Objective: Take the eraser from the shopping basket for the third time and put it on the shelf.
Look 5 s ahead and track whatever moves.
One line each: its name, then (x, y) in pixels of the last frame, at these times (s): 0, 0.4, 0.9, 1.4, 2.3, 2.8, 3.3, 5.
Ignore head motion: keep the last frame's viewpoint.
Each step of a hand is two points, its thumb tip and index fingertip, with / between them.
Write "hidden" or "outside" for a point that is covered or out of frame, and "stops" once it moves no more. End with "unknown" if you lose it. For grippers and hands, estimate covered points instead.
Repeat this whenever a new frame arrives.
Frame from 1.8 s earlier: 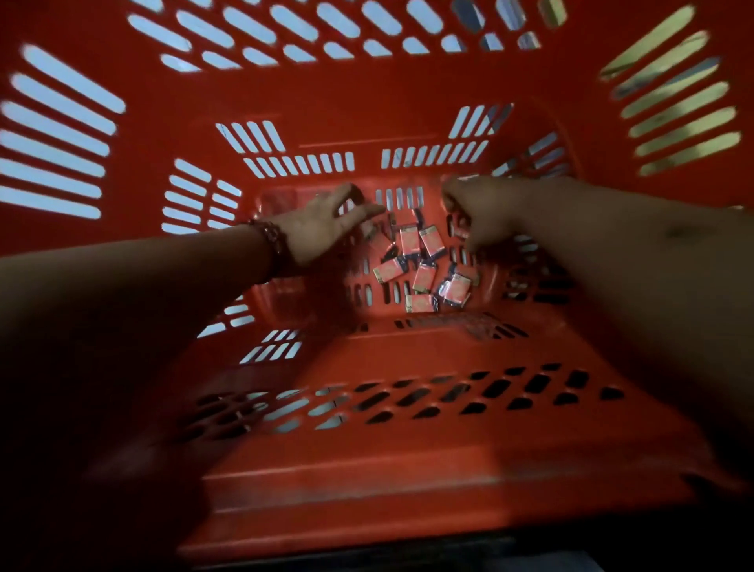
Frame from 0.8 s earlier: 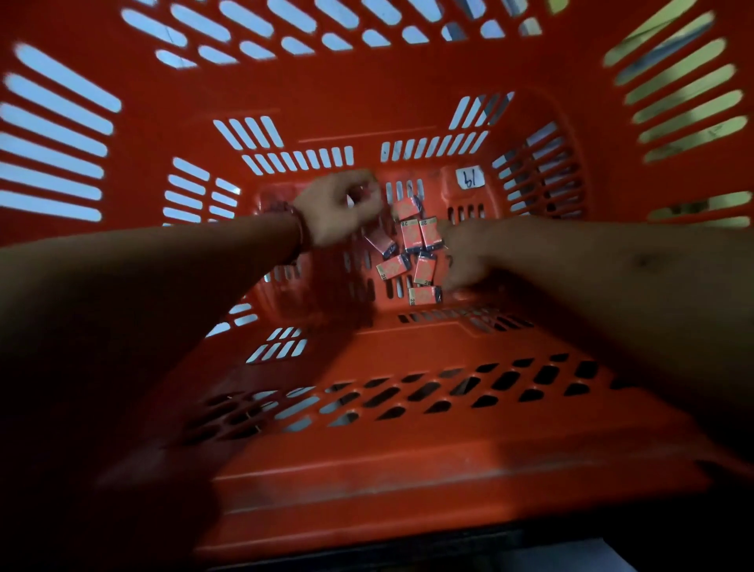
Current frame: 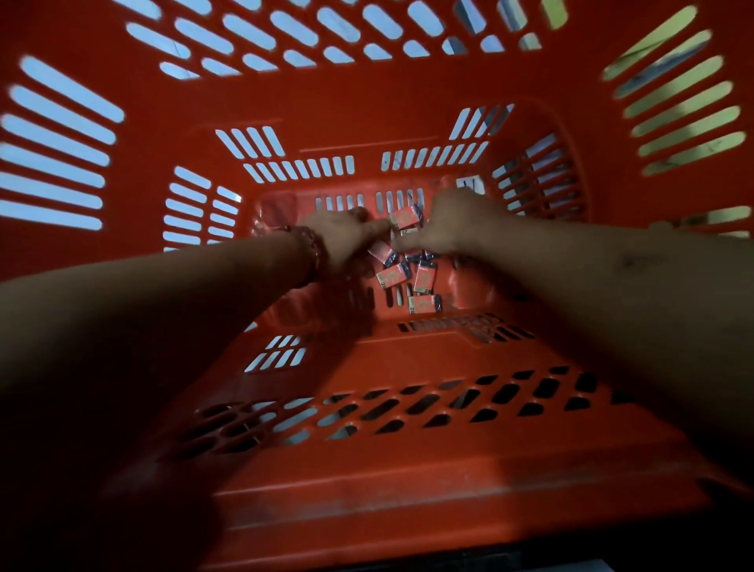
bunch of red erasers: (370, 224) (372, 224) (362, 227) (362, 223) (389, 223) (397, 208) (387, 216) (398, 228)
bunch of red erasers: hidden hidden (449, 217) (452, 223) (459, 231) (453, 207) (440, 220) (437, 232)
left hand: (370, 267)/(387, 233) (372, 254)/(377, 225) (376, 229)/(380, 229) (407, 175)/(380, 213) (391, 235)/(391, 209) (399, 217)/(420, 197) (416, 153)/(403, 215) (410, 242)/(412, 210)
right hand: (389, 246)/(439, 233) (403, 240)/(438, 215) (422, 224)/(430, 224) (446, 229)/(420, 215) (442, 212)/(446, 204) (443, 217)/(448, 216) (432, 255)/(442, 216) (426, 253)/(434, 248)

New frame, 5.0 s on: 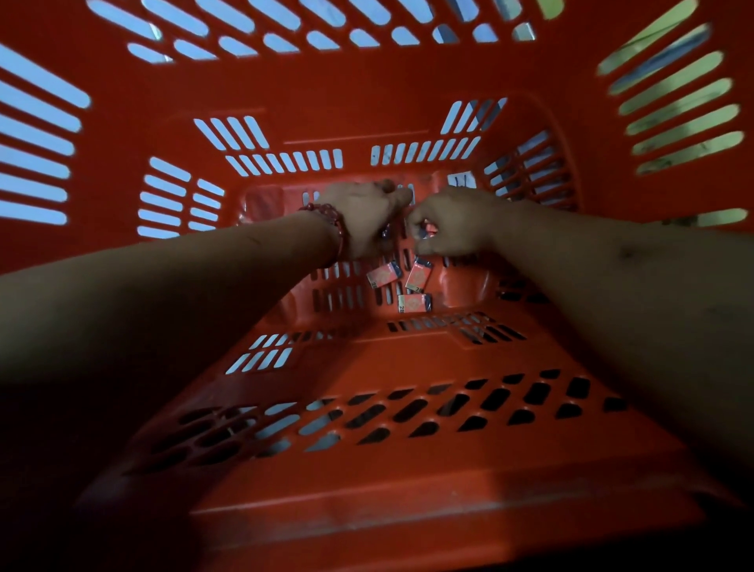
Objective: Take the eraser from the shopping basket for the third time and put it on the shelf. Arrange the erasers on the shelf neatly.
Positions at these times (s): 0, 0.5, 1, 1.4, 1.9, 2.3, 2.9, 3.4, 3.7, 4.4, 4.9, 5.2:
bunch of red erasers: (386, 224) (387, 242) (387, 260) (373, 235) (384, 220) (382, 212) (440, 86) hidden hidden hidden hidden hidden
bunch of red erasers: (426, 229) (419, 266) (428, 264) (413, 285) (410, 292) (409, 243) (571, 151) hidden hidden hidden hidden hidden
right hand: (415, 250)/(424, 244) (417, 290)/(391, 257) (431, 287)/(420, 256) (418, 298)/(411, 294) (413, 315)/(399, 295) (398, 265)/(403, 255) (546, 193)/(560, 186) unknown

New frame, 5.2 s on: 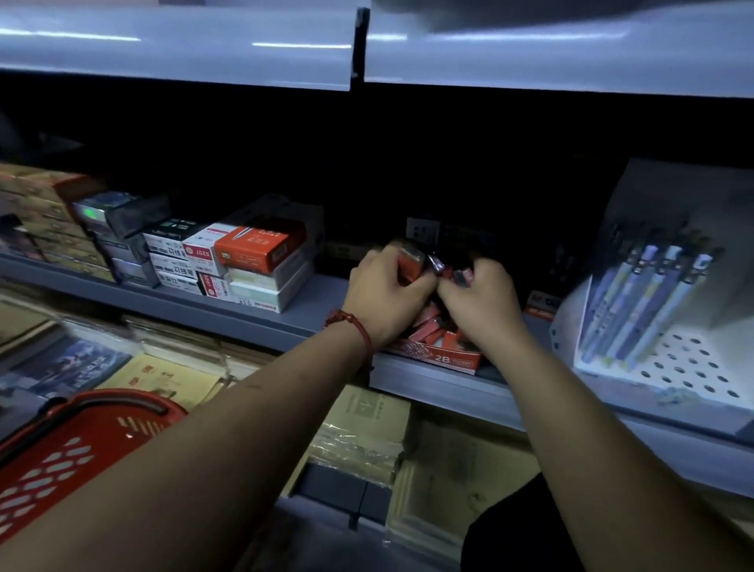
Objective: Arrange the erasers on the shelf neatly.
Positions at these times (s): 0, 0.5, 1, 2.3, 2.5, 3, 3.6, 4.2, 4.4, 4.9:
bunch of red erasers: (409, 262) (422, 283) (417, 297) hidden hidden hidden hidden hidden hidden hidden
bunch of red erasers: (452, 274) (457, 284) (461, 303) hidden hidden hidden hidden hidden hidden hidden
red wrapped eraser: hidden hidden hidden (399, 321) (399, 321) (405, 319) (389, 317) (382, 326) (384, 324) (387, 301)
red 2B eraser display box: (436, 344) (436, 344) (422, 331) (425, 346) (424, 346) (414, 350) stops
left hand: (434, 272)/(417, 278) (402, 238)/(418, 271) (387, 247)/(397, 260) (371, 281)/(389, 271) (377, 295)/(387, 276) (386, 324)/(393, 284) (386, 329)/(384, 306) (394, 338)/(393, 328) (388, 323)/(389, 323) (383, 305)/(380, 289)
right hand: (438, 279)/(446, 287) (429, 275)/(447, 290) (488, 248)/(485, 267) (466, 293)/(477, 277) (464, 297)/(475, 276) (430, 298)/(456, 250) (408, 330)/(403, 324) (403, 334)/(393, 308) (405, 335)/(397, 308) (409, 327)/(408, 312)

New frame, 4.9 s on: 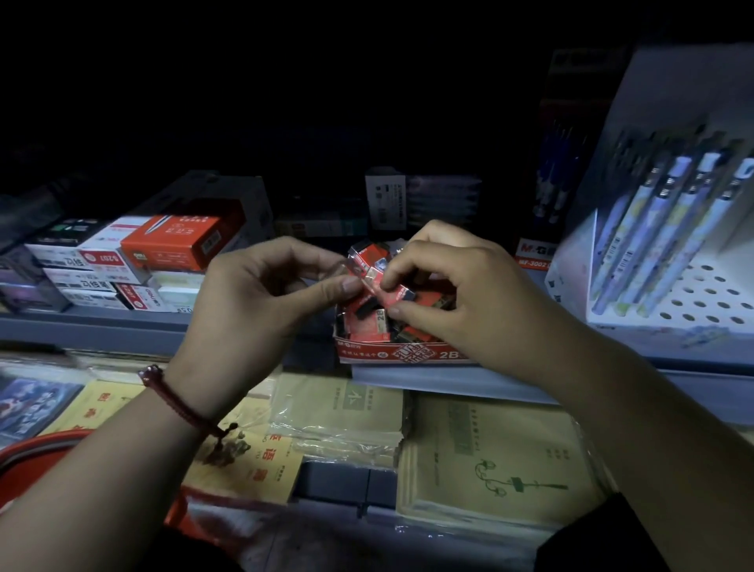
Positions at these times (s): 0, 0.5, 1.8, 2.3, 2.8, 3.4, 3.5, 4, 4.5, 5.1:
red wrapped eraser: (357, 281) (343, 301) (422, 310) (421, 312) (420, 306) (415, 310) (414, 310) (395, 291) (390, 298) (376, 305)
red wrapped eraser: hidden hidden (465, 296) (467, 290) (479, 267) (458, 299) (460, 307) (452, 292) (450, 281) hidden
left hand: (351, 288)/(345, 268) (336, 276)/(350, 275) (428, 288)/(429, 288) (429, 286)/(430, 288) (422, 292)/(430, 282) (408, 307)/(417, 287) (402, 301)/(414, 286) (374, 278)/(390, 275) (372, 282)/(390, 280) (360, 284)/(375, 286)
right hand: (389, 309)/(385, 291) (380, 343)/(368, 319) (456, 346)/(465, 338) (453, 333)/(467, 336) (472, 285)/(478, 301) (461, 289)/(461, 284) (448, 325)/(443, 296) (439, 314)/(437, 276) (441, 336)/(445, 335) (430, 299)/(436, 293)

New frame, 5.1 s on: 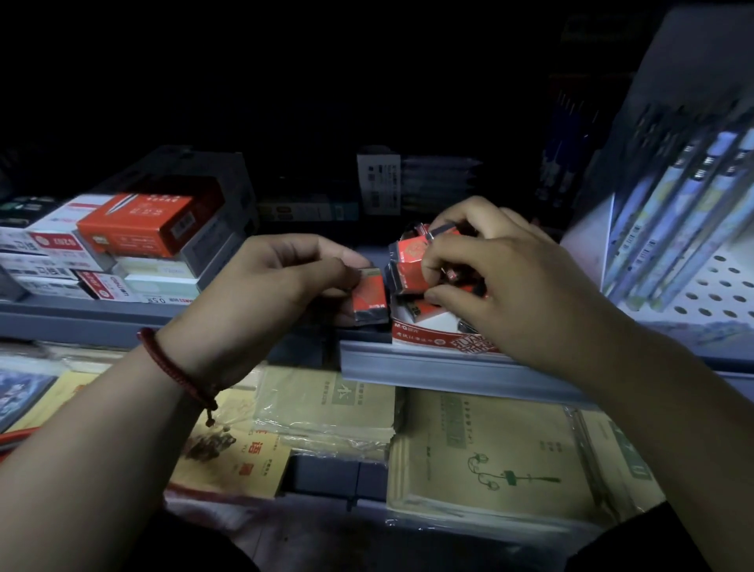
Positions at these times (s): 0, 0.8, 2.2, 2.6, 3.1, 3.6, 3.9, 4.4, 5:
red wrapped eraser: (369, 296) (376, 290) (416, 283) (426, 290) (437, 310) (437, 302) (438, 306) (415, 314) (433, 310)
left hand: (351, 273)/(368, 276) (352, 271)/(363, 270) (398, 270)/(402, 256) (415, 306)/(422, 275) (426, 310)/(430, 306) (435, 307)/(427, 323) (439, 320)/(432, 327) (436, 327)/(440, 287) (448, 306)/(450, 278)
right hand: (428, 291)/(435, 285) (432, 312)/(406, 313) (444, 281)/(433, 294) (439, 281)/(437, 284) (431, 280)/(428, 275) (452, 321)/(440, 288) (446, 313)/(435, 277) (467, 285)/(449, 250) (466, 283)/(447, 249)

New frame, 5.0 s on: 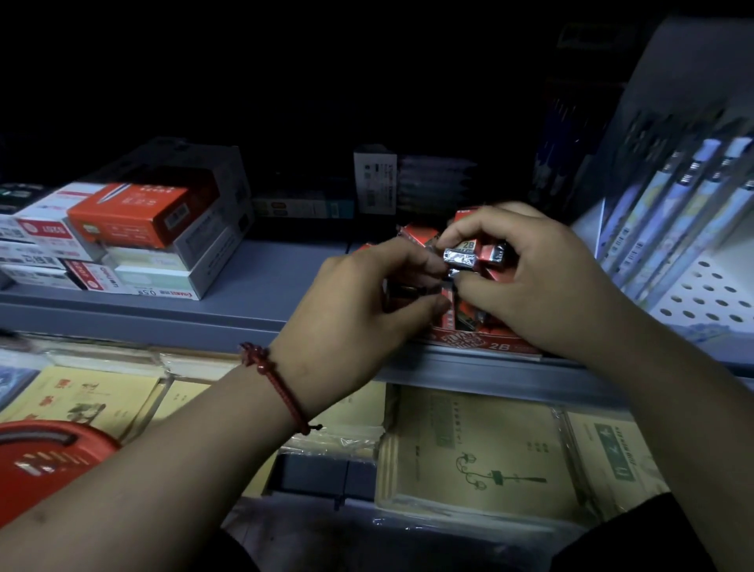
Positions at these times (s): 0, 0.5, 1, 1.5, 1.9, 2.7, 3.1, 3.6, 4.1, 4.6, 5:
left hand: (441, 304)/(443, 276) (460, 315)/(455, 282) (435, 299)/(445, 287) (453, 299)/(454, 284) (455, 346)/(459, 278) (439, 332)/(434, 330) (430, 300)/(427, 291) (473, 333)/(467, 303) (464, 311)/(467, 303) (399, 292)/(432, 285) (423, 303)/(446, 293)
right hand: (459, 282)/(441, 248) (463, 281)/(442, 245) (451, 297)/(431, 257) (453, 306)/(430, 257) (456, 302)/(431, 254) (454, 288)/(431, 260) (445, 300)/(427, 255) (533, 256)/(492, 237) (493, 289)/(500, 312) (488, 299)/(485, 325) (477, 306)/(466, 327)

